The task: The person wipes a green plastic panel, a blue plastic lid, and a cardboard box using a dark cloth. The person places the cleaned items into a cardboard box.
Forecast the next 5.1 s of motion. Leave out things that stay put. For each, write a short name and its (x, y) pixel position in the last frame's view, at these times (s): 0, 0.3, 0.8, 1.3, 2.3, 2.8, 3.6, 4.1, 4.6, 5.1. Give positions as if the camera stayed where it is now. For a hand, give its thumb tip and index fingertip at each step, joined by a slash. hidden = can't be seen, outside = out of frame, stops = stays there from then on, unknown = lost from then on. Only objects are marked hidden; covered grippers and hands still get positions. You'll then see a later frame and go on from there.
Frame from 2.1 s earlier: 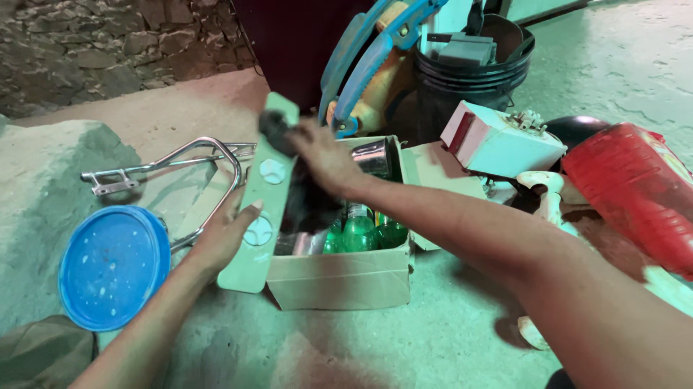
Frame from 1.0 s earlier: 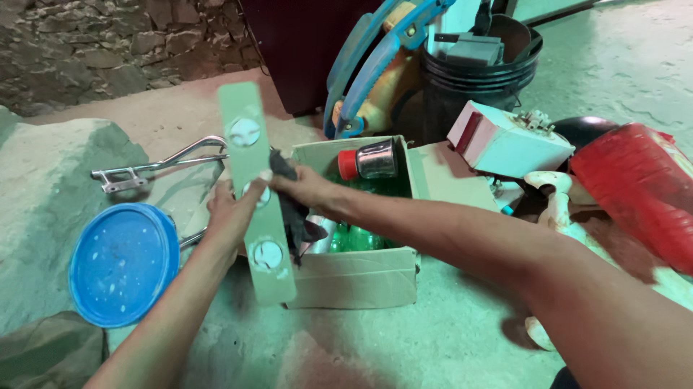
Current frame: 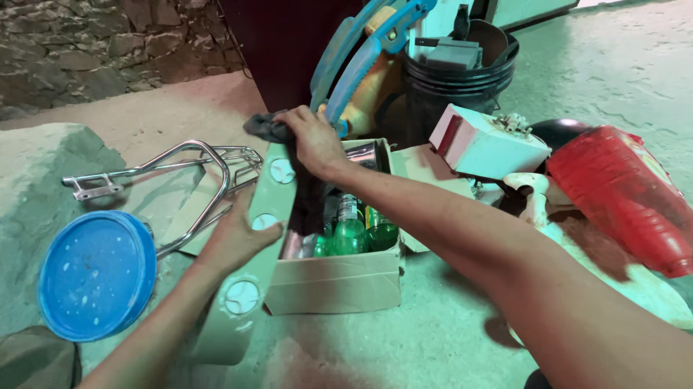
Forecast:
long green plastic panel with three white discs: (258, 229) (258, 231) (259, 228) (255, 221) (249, 212) (243, 208) (271, 144) (226, 150) (235, 161) (269, 152)
dark cloth: (298, 168) (299, 158) (312, 168) (270, 159) (285, 204) (278, 206) (277, 134) (238, 193) (251, 199) (348, 188)
left hand: (278, 228)/(260, 184) (278, 225)/(260, 183) (278, 222)/(259, 178) (267, 198)/(244, 177) (259, 197)/(239, 175) (254, 195)/(219, 167) (251, 193)/(256, 174) (221, 179)/(238, 174) (203, 193)/(234, 191) (261, 203)/(259, 189)
right hand: (296, 141)/(271, 126) (296, 135)/(270, 116) (305, 134)/(283, 111) (278, 164)/(252, 144) (270, 174)/(241, 158) (250, 169)/(256, 176) (281, 152)/(278, 118) (263, 202)/(235, 178) (268, 209)/(242, 197) (346, 118)/(360, 124)

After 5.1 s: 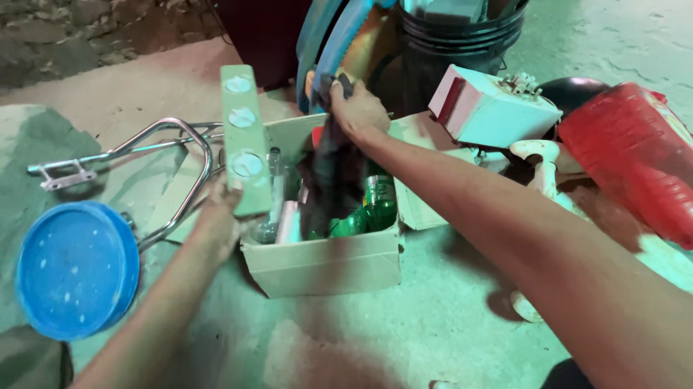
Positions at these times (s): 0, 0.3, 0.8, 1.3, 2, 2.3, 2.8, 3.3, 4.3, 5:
long green plastic panel with three white discs: (245, 130) (329, 161) (316, 169) (300, 164) (306, 174) stops
dark cloth: (336, 168) (367, 202) (362, 231) (353, 246) (352, 241) (355, 237) (240, 202) (156, 246) (256, 184) (283, 187)
round blue plastic lid: (78, 270) (78, 270) (78, 270) (78, 270) (78, 270) (78, 270) (78, 270) (69, 253) (175, 178) (242, 199)
left hand: (240, 187)/(239, 171) (319, 202)/(311, 189) (315, 216)/(304, 206) (284, 212)/(268, 186) (301, 223)/(302, 211) (307, 224)/(305, 217) (217, 191)/(208, 179) (105, 235)/(62, 221) (123, 208)/(128, 197) (175, 231)/(184, 221)
right hand: (330, 89)/(347, 96) (330, 170)/(349, 165) (322, 208)/(330, 191) (306, 227)/(309, 206) (316, 216)/(312, 199) (315, 209)/(313, 200) (211, 180)/(214, 165) (120, 213)/(129, 213) (227, 137)/(242, 132) (257, 193)/(224, 170)

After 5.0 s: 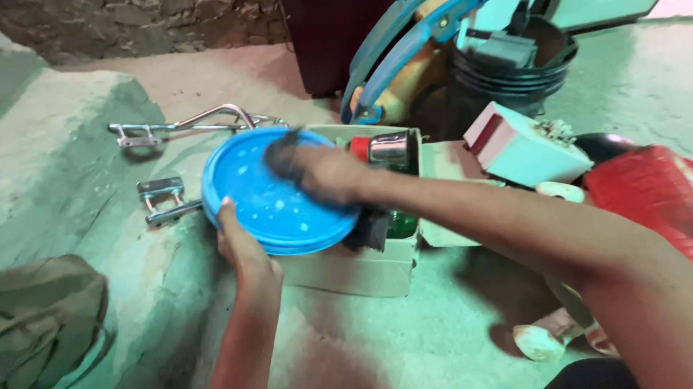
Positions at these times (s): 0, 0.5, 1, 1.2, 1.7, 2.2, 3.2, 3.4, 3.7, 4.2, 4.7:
dark cloth: (325, 184) (232, 180) (277, 181) (299, 222) (283, 187) (256, 217) (314, 201) (254, 244) (253, 168) (249, 188) (333, 189)
round blue plastic lid: (281, 190) (294, 202) (275, 208) (260, 221) (279, 215) (280, 209) (238, 205) (241, 210) (267, 217) (271, 216) (230, 195)
left hand: (227, 204)/(233, 199) (234, 211)/(238, 209) (229, 212)/(220, 199) (211, 223)/(201, 210) (209, 217)/(216, 207) (218, 214)/(224, 199) (171, 214)/(172, 200) (176, 202)/(182, 188) (209, 197)/(217, 189) (205, 198)/(217, 189) (169, 206)/(176, 187)
right hand: (302, 185)/(277, 160) (297, 133)/(291, 109) (312, 204)/(293, 170) (332, 213)/(314, 206) (305, 211)/(280, 163) (302, 252)/(259, 216) (314, 226)/(308, 199) (292, 260)/(261, 243) (276, 185)/(244, 157) (268, 207)/(224, 189) (316, 207)/(314, 192)

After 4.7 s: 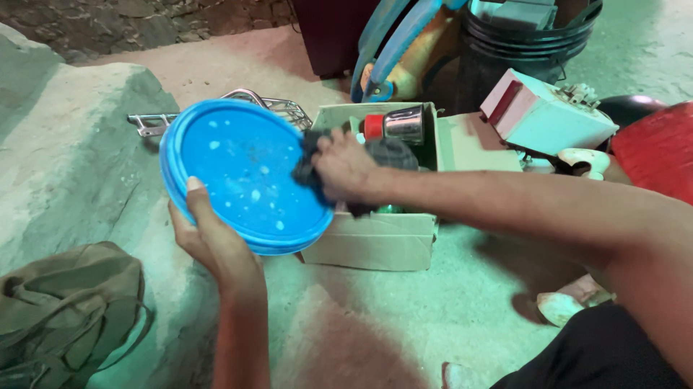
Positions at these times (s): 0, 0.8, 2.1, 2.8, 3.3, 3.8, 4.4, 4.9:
dark cloth: (346, 168) (288, 188) (332, 180) (298, 214) (296, 131) (317, 134) (285, 154) (300, 195)
round blue plastic lid: (247, 176) (271, 189) (242, 190) (218, 197) (270, 186) (274, 194) (278, 235) (292, 251)
left hand: (191, 187)/(195, 169) (208, 197)/(216, 186) (164, 207)/(182, 191) (141, 217)/(157, 207) (234, 193)/(212, 202) (257, 212)/(242, 210) (259, 216)/(243, 201) (277, 217)/(263, 205)
right hand: (331, 186)/(327, 171) (278, 235)/(248, 201) (323, 200)/(324, 180) (306, 232)/(299, 209) (317, 153)/(289, 126) (319, 153)/(300, 107) (298, 180)/(270, 156) (299, 200)/(271, 186)

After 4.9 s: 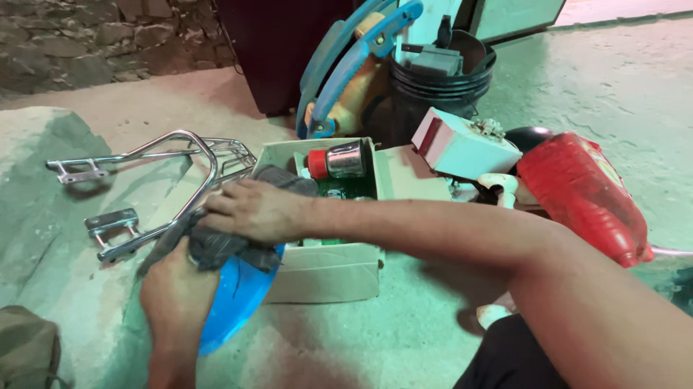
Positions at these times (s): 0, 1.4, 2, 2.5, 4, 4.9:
dark cloth: (238, 229) (264, 212) (255, 215) (279, 201) (207, 221) (229, 264)
round blue plastic lid: (233, 286) (220, 272) (219, 269) (233, 254) (222, 223) (193, 225)
left hand: (216, 253)/(201, 242) (206, 247)/(182, 231) (201, 246)/(181, 221) (200, 239)/(172, 228) (129, 227)/(153, 214) (125, 237)/(147, 241)
right hand: (238, 234)/(207, 222) (259, 216)/(230, 191) (257, 222)/(235, 189) (270, 197)/(245, 172) (215, 264)/(164, 251) (224, 270)/(200, 243)

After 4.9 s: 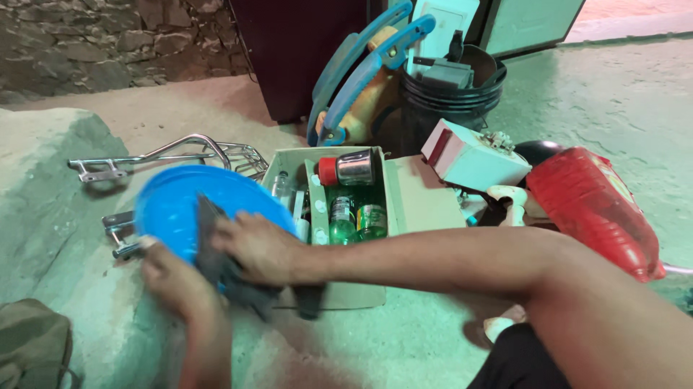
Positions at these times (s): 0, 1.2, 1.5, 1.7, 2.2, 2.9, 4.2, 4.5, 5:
dark cloth: (247, 268) (283, 200) (238, 217) (232, 235) (286, 201) (245, 223) (221, 218) (220, 252) (229, 234)
round blue plastic lid: (214, 229) (255, 235) (254, 241) (260, 252) (228, 231) (253, 241) (254, 238) (241, 241) (261, 243)
left hand: (152, 238)/(171, 243) (183, 220)/(194, 228) (179, 224)/(195, 230) (190, 223)/(200, 231) (171, 216)/(177, 226) (177, 256)/(198, 249) (156, 236)/(182, 228) (150, 247)/(184, 236) (174, 234)/(191, 231)
right hand: (242, 273)/(221, 247) (301, 207)/(271, 188) (252, 246)/(209, 235) (252, 249)/(212, 230) (272, 181)/(269, 166) (244, 219)/(268, 201) (246, 239)/(201, 194) (257, 302)/(204, 236) (246, 237)/(206, 234)

